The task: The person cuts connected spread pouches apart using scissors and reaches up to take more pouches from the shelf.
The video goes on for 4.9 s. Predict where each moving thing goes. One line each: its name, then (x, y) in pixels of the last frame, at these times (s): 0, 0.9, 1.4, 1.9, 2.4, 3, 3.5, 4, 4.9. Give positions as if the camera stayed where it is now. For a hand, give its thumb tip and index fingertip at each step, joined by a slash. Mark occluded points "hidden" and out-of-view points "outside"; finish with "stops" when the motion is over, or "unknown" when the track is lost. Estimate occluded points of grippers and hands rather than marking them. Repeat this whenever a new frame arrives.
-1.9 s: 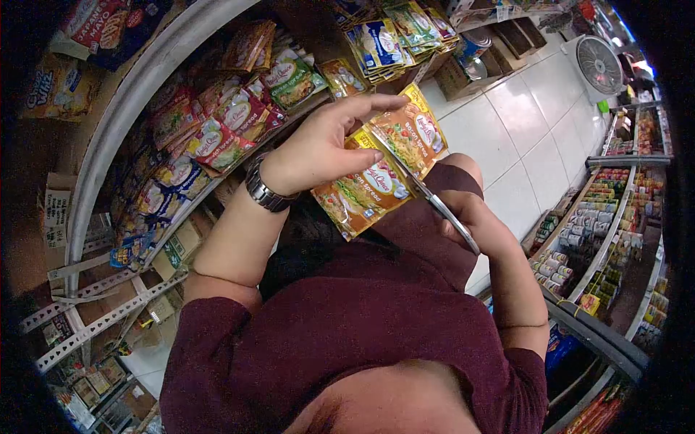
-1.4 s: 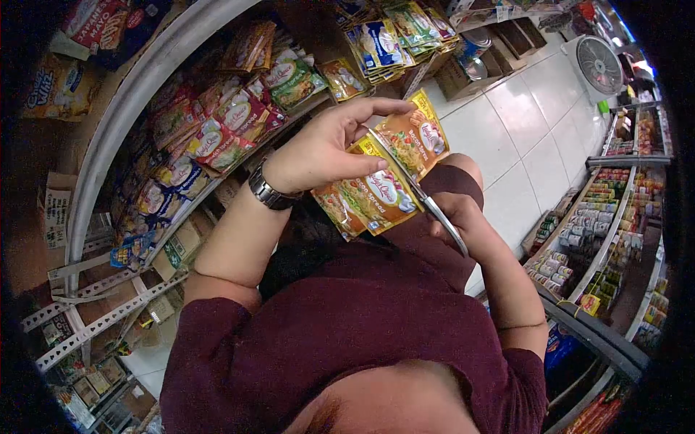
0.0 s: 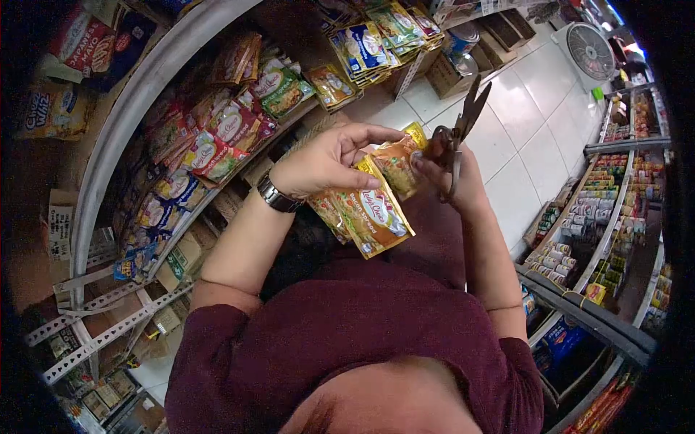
metal scissors: (456, 139) (418, 126) (478, 145) (469, 150) (462, 149) (459, 149) (375, 164) (366, 173) (430, 129)
pair of orange-yellow spread pouches: (384, 189) (365, 163) (303, 46) (308, 50) (319, 58) (308, 57) stops
pair of orange-yellow spread pouches: (331, 219) (331, 219) (331, 219) (331, 219) (331, 219) (331, 219) (344, 208) (346, 211) (351, 180)
left hand: (379, 187)/(401, 134) (363, 143)/(371, 119) (307, 23)/(308, 9) (305, 30)/(304, 21) (305, 50)/(304, 47) (344, 101)/(337, 97) (327, 207)/(321, 179) (325, 197)/(321, 184) (334, 173)/(342, 150)
right hand: (418, 167)/(429, 151) (383, 160)/(393, 150) (444, 158)/(451, 156) (440, 160)/(441, 160) (433, 162)/(440, 163) (431, 162)/(431, 161) (365, 194)/(369, 182) (352, 208)/(357, 189) (387, 162)/(408, 157)

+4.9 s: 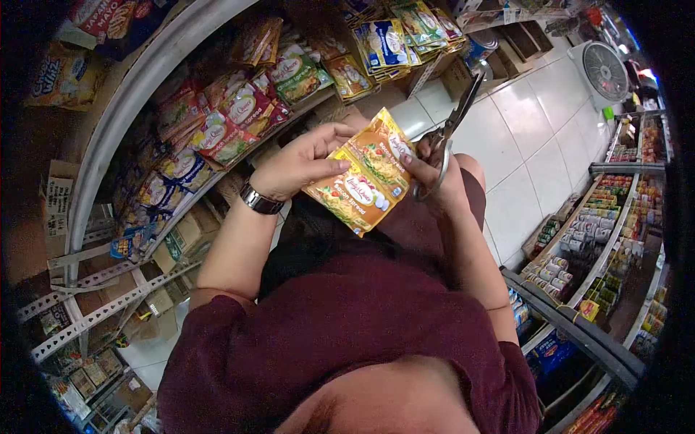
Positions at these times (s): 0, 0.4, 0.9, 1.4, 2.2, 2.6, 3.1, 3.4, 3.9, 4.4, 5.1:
metal scissors: (448, 130) (473, 122) (487, 115) (447, 153) (429, 187) (429, 184) (431, 187) (431, 186) (414, 183) (417, 189) (413, 191)
pair of orange-yellow spread pouches: (364, 174) (381, 155) (385, 147) (360, 136) (358, 136) (361, 132) (361, 133) (360, 132) (364, 138) (364, 143) (374, 152)
left hand: (350, 164)/(360, 142) (351, 185)/(347, 163) (371, 156)/(378, 143) (351, 124)/(360, 117) (343, 120)/(355, 110) (344, 119)/(356, 108) (345, 119)/(356, 109) (346, 121)/(357, 110) (351, 129)/(365, 111) (346, 134)/(354, 106) (352, 151)/(377, 111)
right hand: (402, 158)/(423, 156) (422, 141)/(442, 143) (433, 131)/(448, 132) (434, 180)/(451, 176) (437, 219)/(433, 207) (439, 218)/(434, 205) (436, 218)/(433, 202) (430, 220)/(442, 212) (418, 220)/(423, 208) (421, 223)/(430, 216) (410, 223)/(418, 207)

